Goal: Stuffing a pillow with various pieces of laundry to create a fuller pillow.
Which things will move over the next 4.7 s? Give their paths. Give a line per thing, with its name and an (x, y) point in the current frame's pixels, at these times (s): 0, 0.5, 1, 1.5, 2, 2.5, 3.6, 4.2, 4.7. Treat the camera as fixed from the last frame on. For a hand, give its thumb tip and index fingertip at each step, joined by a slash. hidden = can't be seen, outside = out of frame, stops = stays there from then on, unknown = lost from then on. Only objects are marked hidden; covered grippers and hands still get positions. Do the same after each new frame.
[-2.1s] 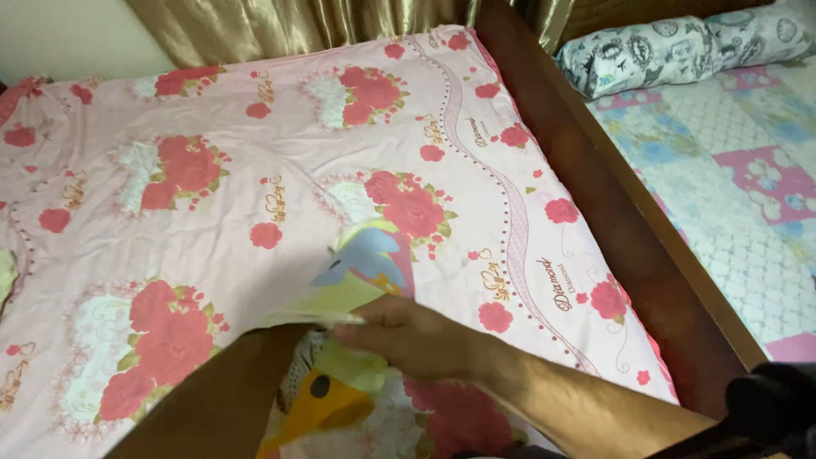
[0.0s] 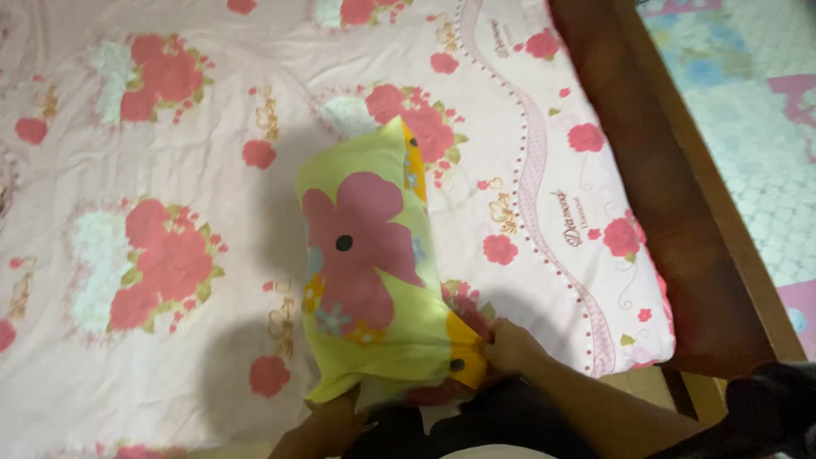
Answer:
yellow-green floral pillowcase stuffed with laundry: (372, 268) (363, 254) (358, 229) (368, 230) (384, 233) (394, 233) (391, 220) (400, 202) (416, 188)
left hand: (368, 438)/(363, 436) (354, 307)/(325, 289) (354, 282)/(345, 271) (337, 283)/(334, 284) (367, 261)/(366, 265) (348, 252)/(351, 263) (358, 238)/(364, 232) (352, 193)/(373, 192) (356, 190)/(376, 190)
right hand: (483, 347)/(491, 345) (444, 307)/(462, 289) (410, 290)/(427, 287) (404, 278)/(421, 281) (459, 257)/(459, 264) (465, 245)/(457, 252) (447, 203)/(442, 209) (458, 207)/(467, 204) (494, 194)/(498, 193)

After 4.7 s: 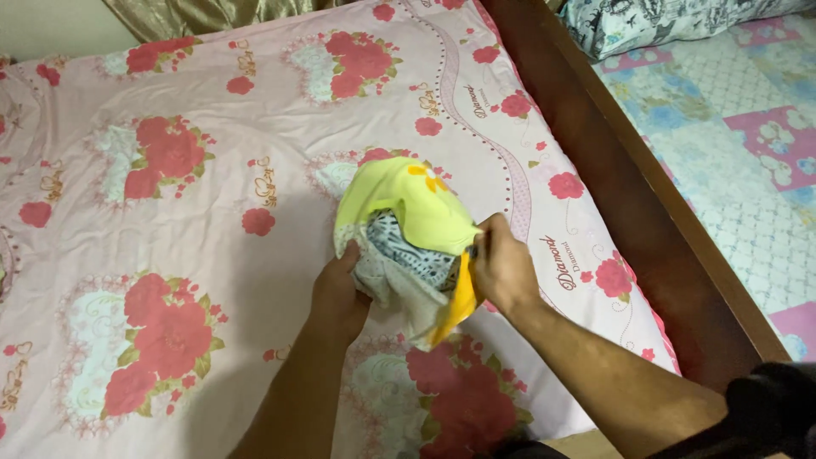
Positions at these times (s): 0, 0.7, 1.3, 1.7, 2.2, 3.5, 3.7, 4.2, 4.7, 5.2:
yellow-green floral pillowcase stuffed with laundry: (408, 236) (384, 272) (373, 268) (398, 235) (397, 273) (430, 295) (426, 307) (423, 316) (423, 324) (417, 336)
left hand: (352, 243)/(370, 241) (432, 284)/(439, 282) (416, 308)/(418, 268) (408, 301)/(404, 264) (369, 309)/(362, 280) (431, 278)/(428, 251) (432, 299)/(427, 265) (410, 324)/(410, 289) (406, 297)/(413, 282) (420, 268)/(436, 263)
right hand: (479, 234)/(483, 233) (470, 227)/(463, 224) (439, 223)/(430, 223) (425, 246)/(414, 251) (432, 234)/(432, 233) (465, 250)/(456, 244) (461, 247)/(459, 260) (438, 287)/(436, 308) (439, 299)/(435, 322) (464, 303)/(463, 288)

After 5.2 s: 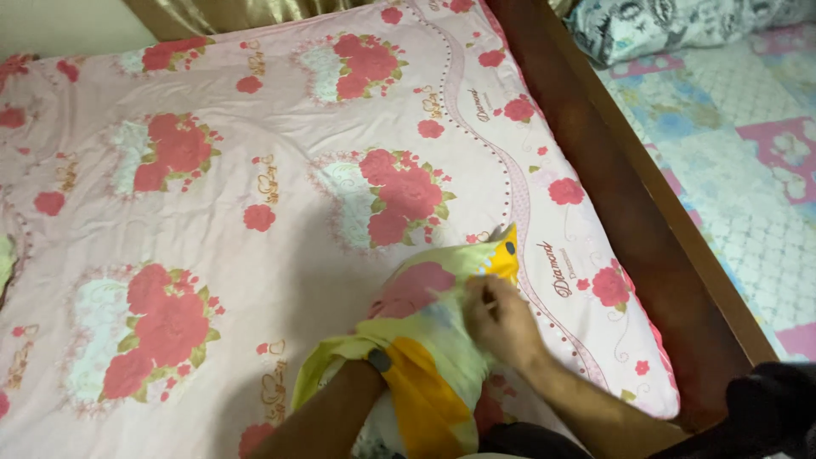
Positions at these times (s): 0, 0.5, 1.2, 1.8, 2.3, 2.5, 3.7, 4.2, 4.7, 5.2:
yellow-green floral pillowcase stuffed with laundry: (414, 338) (419, 331) (417, 323) (404, 338) (407, 349) (397, 359) (414, 310) (389, 324) (336, 337) (340, 314)
left hand: (419, 270)/(437, 266) (415, 261)/(437, 260) (398, 308)/(414, 307) (360, 382)/(373, 377) (328, 429)/(340, 419) (320, 437)/(331, 425) (345, 305)/(344, 278) (301, 260)/(307, 240) (259, 305)/(264, 283) (313, 366)/(310, 350)
right hand: (463, 307)/(463, 292) (466, 281)/(470, 282) (474, 269)/(474, 286) (464, 292)/(473, 314) (407, 386)/(420, 309) (400, 446)/(409, 349) (495, 249)/(481, 246) (463, 320)/(445, 319) (304, 454)/(330, 381) (354, 392)/(375, 359)

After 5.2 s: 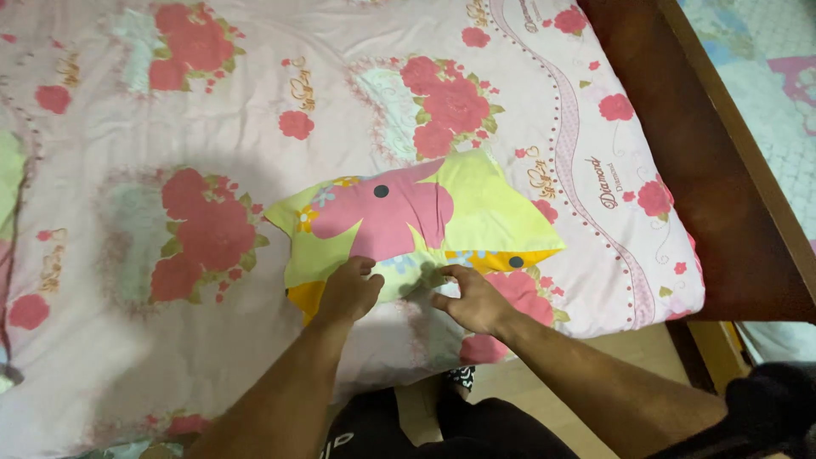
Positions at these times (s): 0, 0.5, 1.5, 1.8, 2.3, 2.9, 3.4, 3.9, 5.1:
yellow-green floral pillowcase stuffed with laundry: (402, 227) (406, 219) (416, 216) (425, 230) (420, 226) (405, 239) (400, 211) (403, 250) (403, 240)
left hand: (378, 277)/(370, 263) (384, 253)/(395, 273) (401, 255)/(411, 253) (427, 273)/(444, 273) (419, 252)/(415, 257) (364, 257)/(333, 244) (375, 187)/(366, 181) (313, 283)/(316, 298) (311, 295)/(318, 298)
right hand: (432, 298)/(444, 270) (446, 259)/(449, 273) (485, 239)/(478, 239) (504, 243)/(493, 250) (443, 230)/(447, 217) (458, 230)/(475, 196) (406, 192)/(406, 168) (471, 218)/(497, 211) (516, 233)/(502, 239)

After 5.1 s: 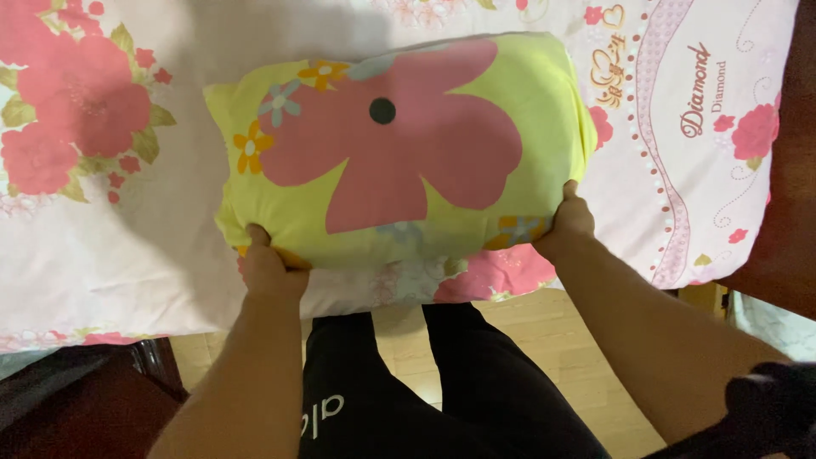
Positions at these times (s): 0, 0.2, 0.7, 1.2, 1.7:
yellow-green floral pillowcase stuffed with laundry: (402, 153) (403, 137) (400, 147) (401, 146) (380, 153)
left hand: (248, 223)/(264, 219) (238, 208)/(264, 183) (251, 175)/(237, 177) (265, 141)/(247, 148) (250, 139)/(282, 148)
right hand: (574, 181)/(548, 179) (567, 176)/(539, 169) (573, 140)/(588, 137) (512, 122)/(555, 99) (507, 128)/(524, 148)

